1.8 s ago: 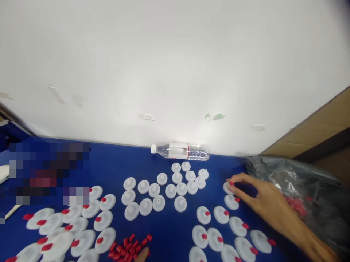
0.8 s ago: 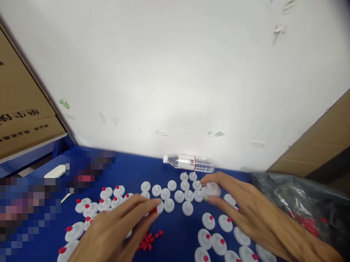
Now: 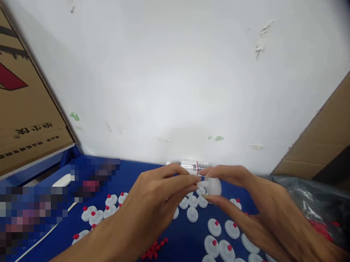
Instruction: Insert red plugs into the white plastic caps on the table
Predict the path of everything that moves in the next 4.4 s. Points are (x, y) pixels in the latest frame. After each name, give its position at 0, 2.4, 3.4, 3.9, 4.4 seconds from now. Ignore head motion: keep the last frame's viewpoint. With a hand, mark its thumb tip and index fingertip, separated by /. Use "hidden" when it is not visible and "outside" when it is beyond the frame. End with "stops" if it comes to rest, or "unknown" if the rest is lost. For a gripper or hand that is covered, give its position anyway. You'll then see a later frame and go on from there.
white plastic cap: (212, 186) (224, 197) hidden hidden hidden
white plastic cap: hidden (214, 186) (203, 192) (204, 193) (218, 200)
small red plug: hidden hidden (191, 188) (191, 188) (217, 191)
right hand: (210, 195)/(206, 176) (214, 185)/(214, 186) (195, 202)/(195, 181) (197, 200)/(193, 185) (217, 196)/(216, 193)

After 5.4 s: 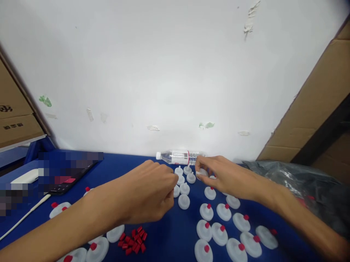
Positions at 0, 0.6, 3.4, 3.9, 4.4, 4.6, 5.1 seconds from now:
white plastic cap: (203, 173) (195, 174) (203, 193) (195, 190) hidden hidden hidden
white plastic cap: (184, 202) (184, 202) (184, 202) (184, 202) (184, 203) (185, 203) (188, 190)
small red plug: hidden (180, 168) (202, 184) (197, 185) hidden hidden hidden
left hand: (166, 191)/(161, 200) (180, 169)/(188, 174) (147, 219)/(157, 225) (147, 214)/(152, 224) (145, 215)/(149, 227) (149, 212)/(152, 225) (161, 200)/(164, 211)
right hand: (199, 175)/(200, 176) (188, 184)/(191, 173) (204, 188)/(201, 193) (199, 196)/(190, 187) (191, 211)/(184, 201) (188, 212)/(184, 202) (192, 195)/(186, 189)

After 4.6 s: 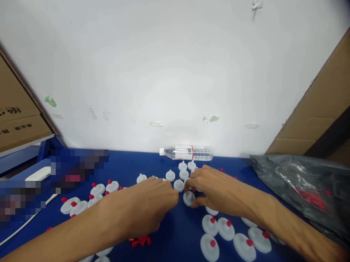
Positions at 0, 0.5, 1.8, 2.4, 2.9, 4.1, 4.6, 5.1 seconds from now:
white plastic cap: (189, 198) (192, 184) (196, 168) (195, 171) (192, 184) (194, 199) stops
white plastic cap: (168, 195) (168, 195) (168, 195) (168, 195) (168, 195) (185, 184) (190, 180) (190, 180)
small red plug: hidden hidden (187, 167) (188, 178) (188, 186) hidden hidden hidden
left hand: (153, 206)/(157, 219) (165, 194)/(168, 206) (191, 166)/(177, 180) (190, 170)/(176, 187) (160, 185)/(159, 192) (180, 174)/(179, 184) (145, 222)/(154, 231) (155, 216)/(154, 229)
right hand: (193, 206)/(188, 197) (197, 190)/(190, 184) (192, 180)/(200, 166) (188, 180)/(194, 171) (189, 188)/(189, 187) (181, 194)/(184, 185) (188, 189)/(182, 176) (187, 188)/(181, 177)

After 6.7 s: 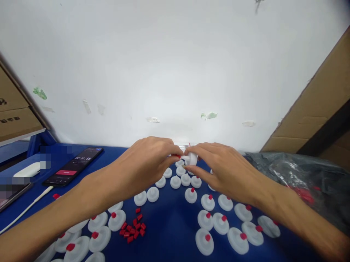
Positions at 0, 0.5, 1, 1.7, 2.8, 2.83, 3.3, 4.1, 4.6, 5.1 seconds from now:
white plastic cap: (191, 195) (191, 195) (191, 195) (191, 195) hidden hidden (206, 200) stops
white plastic cap: (190, 159) (193, 157) (190, 169) (199, 212) stops
white plastic cap: (153, 194) (153, 194) hidden hidden (154, 196) (155, 196) (188, 183) (193, 182) (193, 180) (194, 176)
small red plug: (192, 190) (192, 190) (192, 190) (193, 190) hidden hidden hidden hidden hidden (208, 195)
small red plug: (179, 156) (181, 153) (184, 162) (201, 207) stops
left hand: (176, 157)/(183, 162) (180, 154)/(171, 170) (179, 166)/(173, 177) (170, 200)/(167, 206) (149, 189)/(149, 195) (149, 188)/(150, 194) (176, 180)/(174, 189) (135, 221)/(150, 226) (150, 210)/(156, 221) (172, 178)/(176, 179)
right hand: (186, 167)/(183, 155) (188, 166)/(183, 151) (185, 185)/(183, 165) (193, 195)/(196, 192) (185, 204)/(186, 203) (184, 203)/(185, 201) (182, 192)/(184, 188) (186, 191)/(187, 185) (186, 190)/(188, 183) (187, 191)/(191, 176)

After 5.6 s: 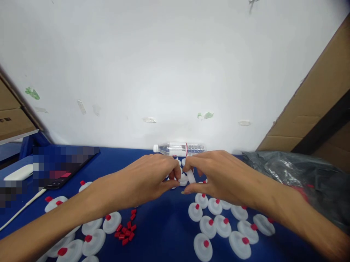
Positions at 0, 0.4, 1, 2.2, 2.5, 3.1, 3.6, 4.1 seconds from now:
white plastic cap: (189, 177) (187, 166) (184, 162) (201, 172) (198, 174) hidden hidden hidden
white plastic cap: (182, 180) (182, 180) (182, 180) (182, 180) (182, 180) (185, 170) (183, 166) (182, 160)
small red plug: (176, 178) (179, 163) hidden (199, 166) (199, 169) hidden hidden hidden
small red plug: hidden hidden hidden hidden hidden (166, 172) (173, 164) (174, 157)
left hand: (175, 181)/(176, 183) (179, 170)/(178, 176) (188, 171)/(182, 176) (162, 177)/(163, 180) (163, 181)/(162, 189) (166, 174)/(168, 179) (174, 167)/(177, 172) (174, 156)/(168, 168)
right hand: (184, 192)/(189, 178) (186, 175)/(179, 167) (184, 172)/(171, 155) (198, 170)/(200, 172) (194, 166)/(194, 167) (184, 166)/(186, 168) (178, 170)/(176, 168) (181, 167)/(175, 155)

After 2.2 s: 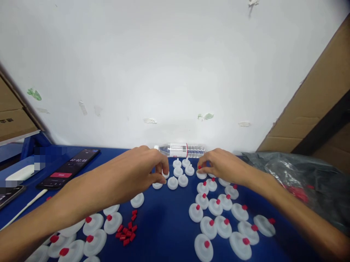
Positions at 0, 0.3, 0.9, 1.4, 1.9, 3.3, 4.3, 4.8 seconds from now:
white plastic cap: (183, 180) (183, 180) (186, 171) (184, 166) (183, 161) (191, 188) stops
white plastic cap: (137, 199) (137, 199) (137, 199) (137, 199) (137, 199) (138, 201) (178, 185) (177, 186)
small red plug: hidden hidden (167, 172) (174, 165) (175, 158) (191, 183) hidden hidden
left hand: (163, 178)/(164, 181) (164, 182)/(162, 189) (167, 175)/(169, 179) (175, 168)/(178, 173) (175, 156)/(169, 169) (134, 191)/(132, 200) unknown
right hand: (199, 171)/(201, 172) (194, 167)/(195, 168) (185, 167)/(187, 169) (179, 170)/(177, 168) (182, 168)/(176, 156) (191, 185)/(190, 185) (180, 190)/(173, 184) (181, 193)/(172, 184)

